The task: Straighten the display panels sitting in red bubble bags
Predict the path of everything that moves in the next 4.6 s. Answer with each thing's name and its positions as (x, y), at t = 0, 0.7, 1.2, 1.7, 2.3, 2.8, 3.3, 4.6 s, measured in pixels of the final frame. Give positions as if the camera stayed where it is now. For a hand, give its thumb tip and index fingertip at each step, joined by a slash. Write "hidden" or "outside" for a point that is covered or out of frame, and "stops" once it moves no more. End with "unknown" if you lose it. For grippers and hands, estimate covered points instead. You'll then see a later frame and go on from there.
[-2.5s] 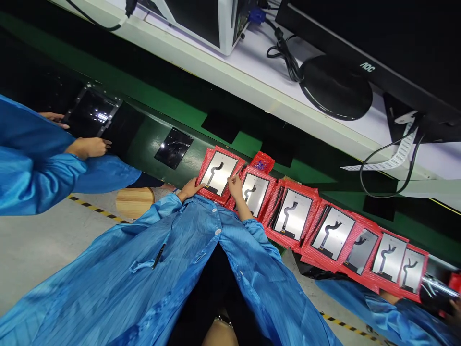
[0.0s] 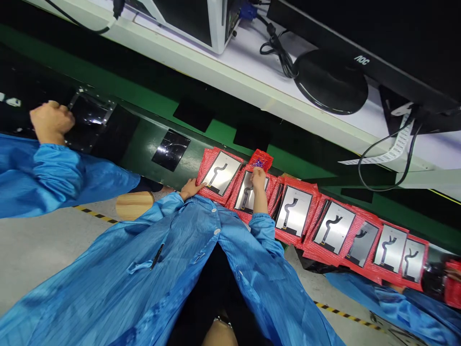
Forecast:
silver display panel on red bubble bag: (222, 173) (222, 173) (222, 173) (222, 175) (229, 178) (257, 190) stops
right hand: (255, 169)/(253, 170) (270, 172)/(270, 168) (242, 174)/(241, 172) (232, 177)/(234, 180) (238, 181)/(239, 181) (263, 192)/(270, 186) (234, 182)/(231, 179) (272, 166)/(271, 163)

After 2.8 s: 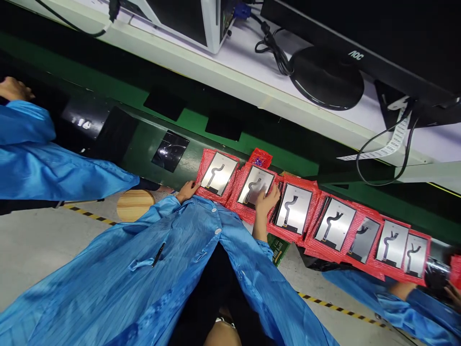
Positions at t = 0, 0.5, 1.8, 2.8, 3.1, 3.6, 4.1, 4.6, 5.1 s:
right hand: (263, 190)/(270, 184) (234, 181)/(230, 178) (271, 164)/(270, 161) (259, 173)/(261, 171) (261, 169)/(259, 170) (268, 163)/(265, 161) unknown

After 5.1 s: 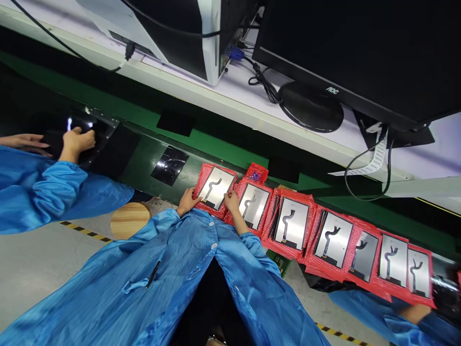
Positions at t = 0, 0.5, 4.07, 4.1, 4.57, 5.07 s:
silver display panel on red bubble bag: (215, 188) (219, 187) (250, 209) stops
left hand: (201, 198)/(196, 189) (196, 193)/(195, 192) (199, 201)/(195, 201) stops
right hand: (226, 194)/(227, 193) (230, 191)/(232, 187) (252, 189)/(251, 187) (251, 190)/(250, 187) (252, 190)/(256, 185) (225, 194)/(226, 190)

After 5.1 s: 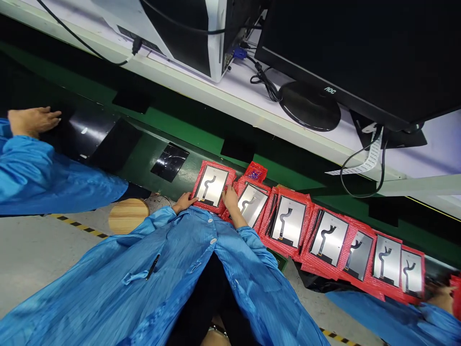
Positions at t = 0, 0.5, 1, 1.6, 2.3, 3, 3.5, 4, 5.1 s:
silver display panel on red bubble bag: (211, 185) (212, 186) (210, 185) (247, 205) stops

